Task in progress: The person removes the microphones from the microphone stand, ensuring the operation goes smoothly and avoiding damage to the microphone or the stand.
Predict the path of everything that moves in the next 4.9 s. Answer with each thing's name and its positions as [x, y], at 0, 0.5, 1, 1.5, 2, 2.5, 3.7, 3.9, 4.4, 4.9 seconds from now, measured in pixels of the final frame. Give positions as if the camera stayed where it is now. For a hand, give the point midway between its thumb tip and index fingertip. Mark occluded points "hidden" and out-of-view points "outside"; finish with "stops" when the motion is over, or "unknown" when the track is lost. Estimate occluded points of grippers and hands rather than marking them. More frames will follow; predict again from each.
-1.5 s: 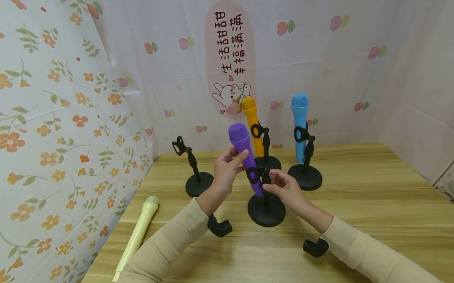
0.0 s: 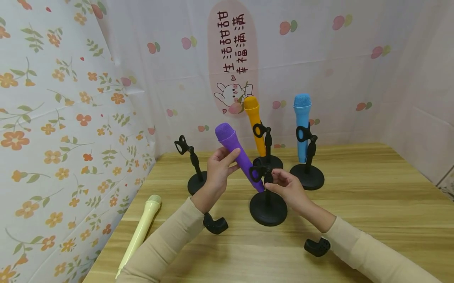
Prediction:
purple microphone: [240, 157] [238, 157] [231, 157] [228, 166] [224, 179] [218, 193] [196, 220] [193, 223] [183, 228] [176, 231]
black microphone stand: [268, 194] [268, 194] [268, 193] [268, 193] [264, 188] [259, 183] [245, 172] [243, 171] [238, 167] [235, 166]
left hand: [239, 148] [237, 148] [229, 148] [225, 154] [223, 165] [219, 176] [203, 202] [200, 204] [192, 208] [185, 211]
right hand: [270, 181] [270, 181] [270, 180] [270, 179] [267, 174] [262, 167] [247, 155] [244, 154] [238, 151] [234, 148]

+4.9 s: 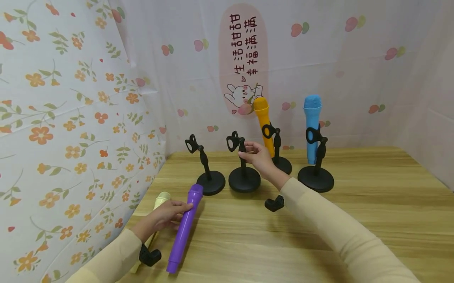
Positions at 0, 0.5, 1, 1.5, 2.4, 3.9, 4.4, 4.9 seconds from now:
left hand: [194, 209] [192, 211] [192, 213] [191, 215] [191, 214] [186, 210] [188, 196] [205, 186]
right hand: [243, 149] [241, 149] [240, 150] [240, 151] [239, 152] [245, 151] [253, 152] [264, 156]

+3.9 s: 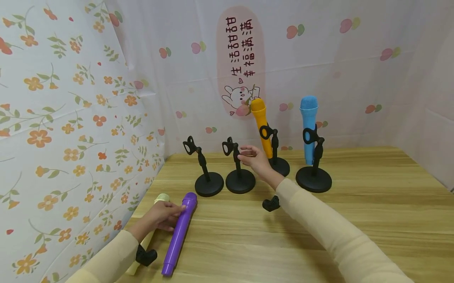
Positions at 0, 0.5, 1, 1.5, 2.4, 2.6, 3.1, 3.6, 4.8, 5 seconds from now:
left hand: [185, 212] [186, 197] [203, 188] [226, 178] [255, 151] [260, 145] [264, 131] [262, 121] [263, 117] [263, 117]
right hand: [242, 152] [250, 153] [261, 157] [270, 155] [281, 150] [281, 149] [281, 144] [279, 141] stops

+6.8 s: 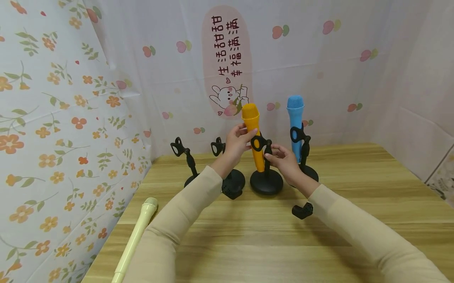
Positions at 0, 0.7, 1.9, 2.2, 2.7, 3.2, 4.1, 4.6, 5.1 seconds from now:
orange microphone: [255, 138] [258, 148] [259, 162] [258, 163] stops
black microphone stand: [267, 167] [271, 180] [272, 196] stops
left hand: [256, 126] [258, 136] [260, 152] stops
right hand: [270, 150] [273, 161] [274, 180] stops

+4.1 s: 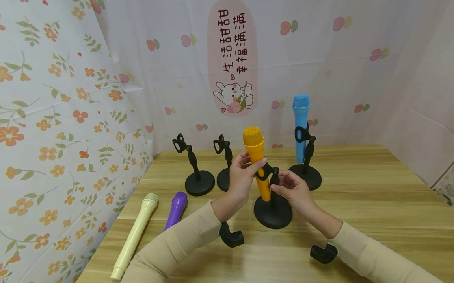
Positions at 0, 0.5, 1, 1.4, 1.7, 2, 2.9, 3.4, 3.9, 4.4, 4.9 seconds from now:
orange microphone: [260, 164] [259, 164] [258, 162] [258, 159] [257, 156] [254, 153] [249, 149] [246, 148] [242, 148] [239, 148] [231, 149]
left hand: [262, 154] [263, 154] [262, 152] [260, 149] [259, 147] [256, 144] [249, 141] [245, 139] [240, 139] [236, 139] [227, 140]

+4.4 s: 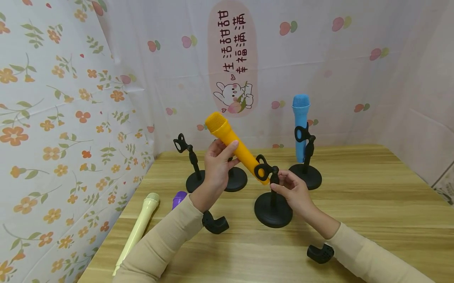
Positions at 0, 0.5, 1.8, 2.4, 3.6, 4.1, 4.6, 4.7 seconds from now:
orange microphone: [239, 148] [231, 149] [235, 167] [230, 176] [221, 202] [217, 213] [212, 221] [212, 222]
black microphone stand: [274, 196] [273, 196] [274, 195] [273, 195] [269, 175] [266, 166] [265, 159] [265, 158]
left hand: [236, 139] [227, 140] [234, 157] [231, 165] [224, 187] [221, 196] [218, 204] [218, 206]
right hand: [277, 181] [276, 181] [276, 180] [275, 178] [271, 158] [268, 149] [267, 142] [267, 140]

